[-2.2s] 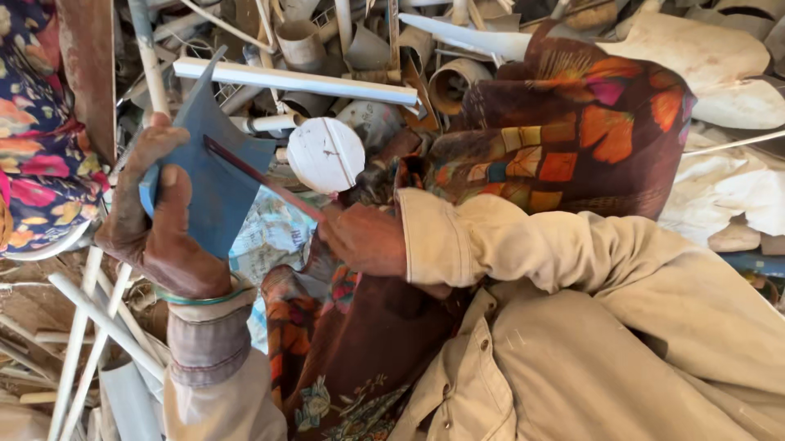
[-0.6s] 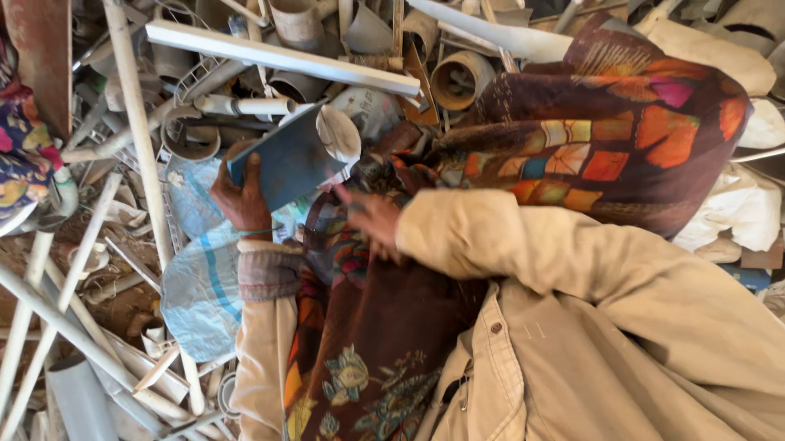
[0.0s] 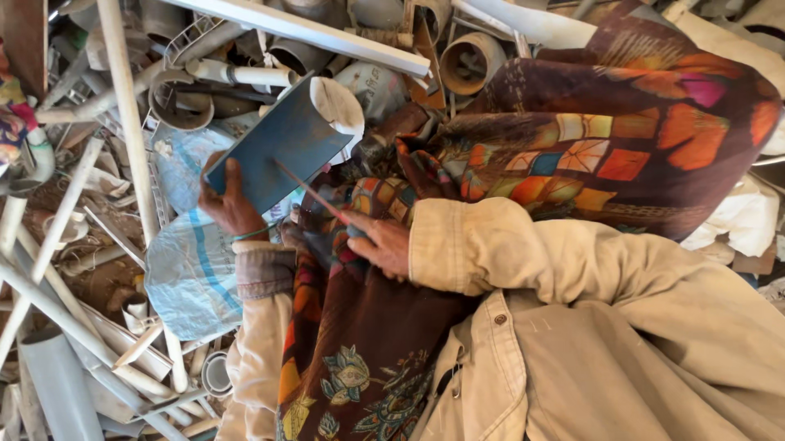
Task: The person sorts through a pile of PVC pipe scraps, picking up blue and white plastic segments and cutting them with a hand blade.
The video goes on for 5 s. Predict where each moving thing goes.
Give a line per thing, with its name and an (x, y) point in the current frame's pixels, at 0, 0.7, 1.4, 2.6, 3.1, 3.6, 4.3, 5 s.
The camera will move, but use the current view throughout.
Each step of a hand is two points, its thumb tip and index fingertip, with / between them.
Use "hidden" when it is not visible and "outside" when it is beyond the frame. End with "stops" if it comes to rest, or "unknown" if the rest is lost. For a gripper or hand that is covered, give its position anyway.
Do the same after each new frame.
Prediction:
blue curved plastic piece: (280, 147) (291, 148) (299, 151) (197, 137) (151, 240) hidden hidden hidden
red hacksaw blade: (319, 200) (339, 188) (354, 169) hidden (352, 97) outside outside hidden
left hand: (229, 164)/(220, 158) (257, 150)/(250, 142) (266, 153)/(257, 142) (174, 178)/(151, 154) (84, 250)/(70, 249) outside (331, 130)/(309, 123) (298, 212)/(290, 207)
right hand: (353, 243)/(344, 214) (367, 230)/(363, 207) (368, 202)/(366, 181) (376, 150)/(371, 122) (390, 152)/(381, 98) outside outside outside

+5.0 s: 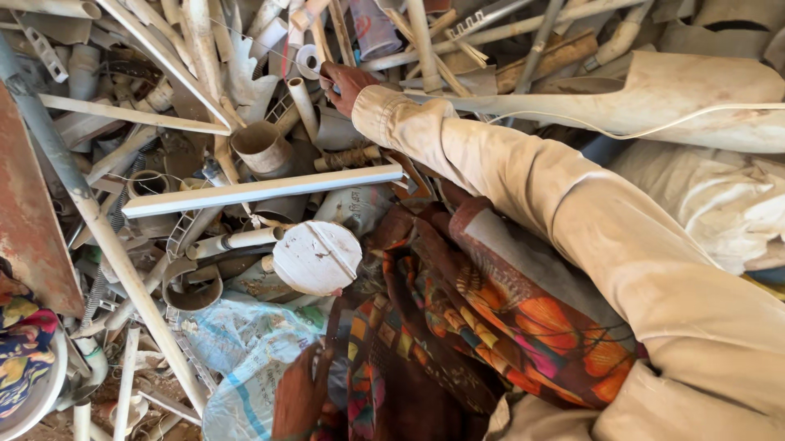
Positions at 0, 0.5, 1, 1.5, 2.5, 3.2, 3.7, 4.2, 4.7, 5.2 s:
red hacksaw blade: hidden hidden hidden hidden (270, 229) (285, 188) (223, 271) (207, 348) (194, 260) (176, 279)
short white pipe with blue print: hidden hidden hidden hidden (298, 240) (303, 211) (249, 286) (232, 373) (182, 367) (213, 346)
short plain white pipe: hidden hidden hidden (289, 92) (269, 312) (308, 347) hidden hidden hidden hidden
left hand: (323, 357)/(315, 348) (326, 406)/(321, 405) (338, 414)/(334, 413) (328, 408)/(324, 400) (245, 315)/(259, 288) (194, 390)/(185, 391) outside (321, 393)/(272, 362) (209, 402)/(224, 372) (252, 390)/(244, 368)

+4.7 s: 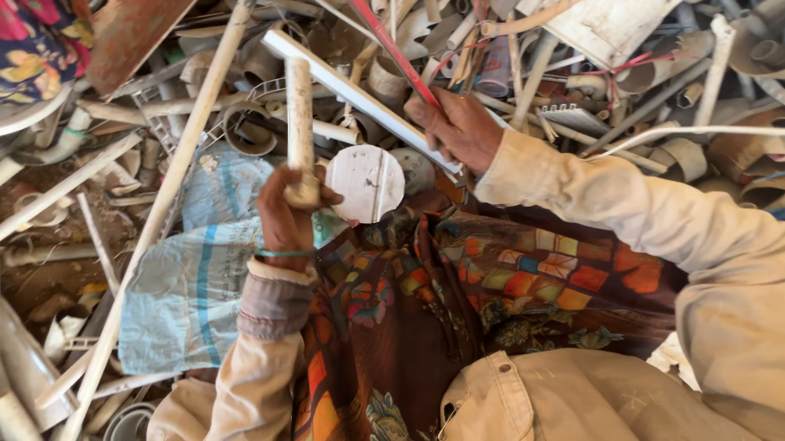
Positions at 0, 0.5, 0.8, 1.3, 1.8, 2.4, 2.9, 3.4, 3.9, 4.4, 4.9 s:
red hacksaw blade: (399, 55) (381, 55) (368, 71) (347, 98) (327, 124) hidden hidden (321, 137) hidden hidden hidden
short white pipe with blue print: (300, 129) (370, 115) (371, 95) (368, 107) (345, 104) (358, 117) (349, 114) (360, 117) (364, 120) (373, 122) (374, 129)
left hand: (297, 171)/(314, 164) (373, 165)/(361, 156) (370, 142)/(352, 123) (360, 155)/(344, 130) (357, 156)/(337, 144) (371, 169)/(366, 173) (361, 170)/(341, 154) (362, 170)/(344, 149) (363, 170)/(340, 143) (364, 174)/(341, 142) (368, 174)/(347, 149)
right hand: (417, 115)/(422, 126) (444, 153)/(435, 113) (427, 159)/(418, 140) (411, 111)/(422, 98) (386, 153)/(398, 147) (427, 167)/(417, 128) (393, 146)/(396, 133) (413, 159)/(407, 145) (392, 153)/(403, 141) (413, 146)/(418, 129) (399, 148)/(415, 118)

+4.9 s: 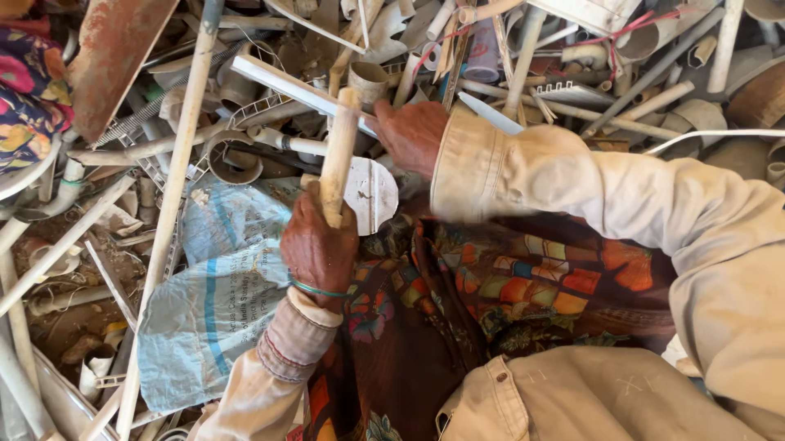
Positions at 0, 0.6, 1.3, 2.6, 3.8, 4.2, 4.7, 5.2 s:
red hacksaw blade: hidden hidden hidden (295, 172) (293, 159) (372, 63) (320, 174) (301, 179)
short white pipe with blue print: (340, 156) (322, 162) (324, 174) (327, 167) (324, 174) (360, 172) (329, 157) (329, 163)
left hand: (340, 202)/(315, 181) (328, 198)/(338, 201) (323, 209)/(344, 206) (339, 214)/(351, 208) (323, 212)/(350, 208) (358, 218)/(386, 213) (357, 211)/(357, 209) (348, 214)/(357, 217)
right hand: (373, 167)/(385, 133) (361, 166)/(371, 150) (394, 175)/(383, 151) (390, 160)/(389, 144) (362, 174)/(375, 161) (364, 111)/(363, 106) (375, 173)/(385, 148) (396, 181)/(384, 160)

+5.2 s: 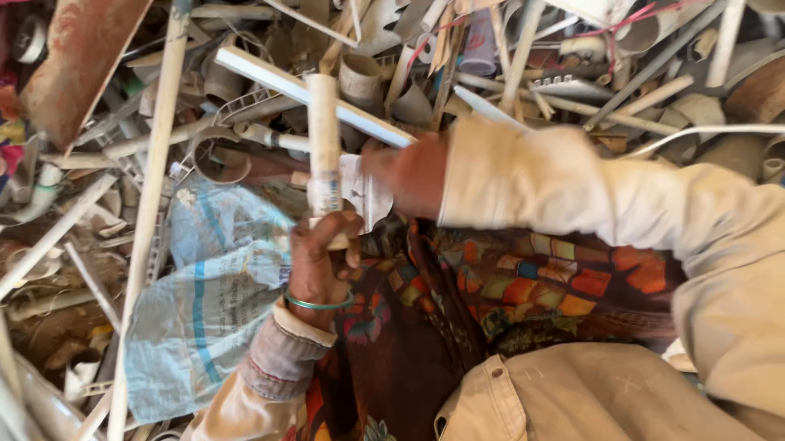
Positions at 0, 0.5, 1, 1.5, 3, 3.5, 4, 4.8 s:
red hacksaw blade: (294, 175) (307, 129) (320, 82) (310, 171) hidden (284, 164) (304, 219) (307, 194)
short white pipe with blue print: (325, 159) (324, 159) (339, 169) (325, 171) (325, 172) (332, 177) (329, 183) (346, 197)
left hand: (344, 213)/(354, 216) (338, 213)/(351, 215) (353, 221)/(363, 225) (343, 208)/(350, 211) (331, 221)/(357, 213) (340, 228)/(364, 221) (361, 222)/(368, 224) (372, 234)/(378, 240)
right hand: (395, 178)/(383, 155) (369, 173)/(375, 159) (369, 122)/(366, 110) (374, 172)/(373, 147) (366, 153)/(384, 141) (359, 180)/(355, 169) (366, 205)/(370, 158) (373, 180)/(394, 166)

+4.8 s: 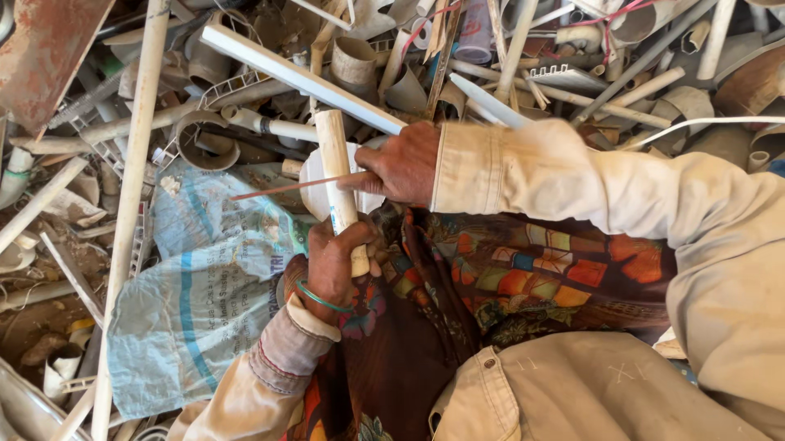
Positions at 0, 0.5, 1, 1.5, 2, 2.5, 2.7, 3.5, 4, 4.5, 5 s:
red hacksaw blade: (300, 186) (300, 187) (300, 188) (299, 189) (296, 102) (289, 135) (287, 182) (354, 73) (288, 185) (315, 64) (332, 110)
short white pipe with blue print: (341, 190) (336, 193) (345, 209) (300, 175) (333, 171) (323, 154) (327, 148) (292, 150) (317, 153) (305, 156) (211, 150)
left hand: (368, 228)/(374, 234) (361, 233)/(369, 234) (370, 255)/(381, 256) (345, 222)/(351, 216) (349, 218)/(333, 211) (335, 208)/(305, 187) (330, 206)/(300, 182) (307, 202)/(285, 191) (329, 202)/(308, 202) (326, 203)/(317, 197) (286, 168)/(293, 129)
right hand: (369, 172)/(390, 159) (352, 186)/(379, 167) (353, 148)/(371, 140) (364, 175)/(381, 163) (385, 144)/(322, 120) (373, 174)/(359, 154) (373, 185)/(336, 165) (385, 82)/(393, 134) (355, 182)/(369, 174) (366, 106)/(363, 107) (318, 191)/(318, 139)

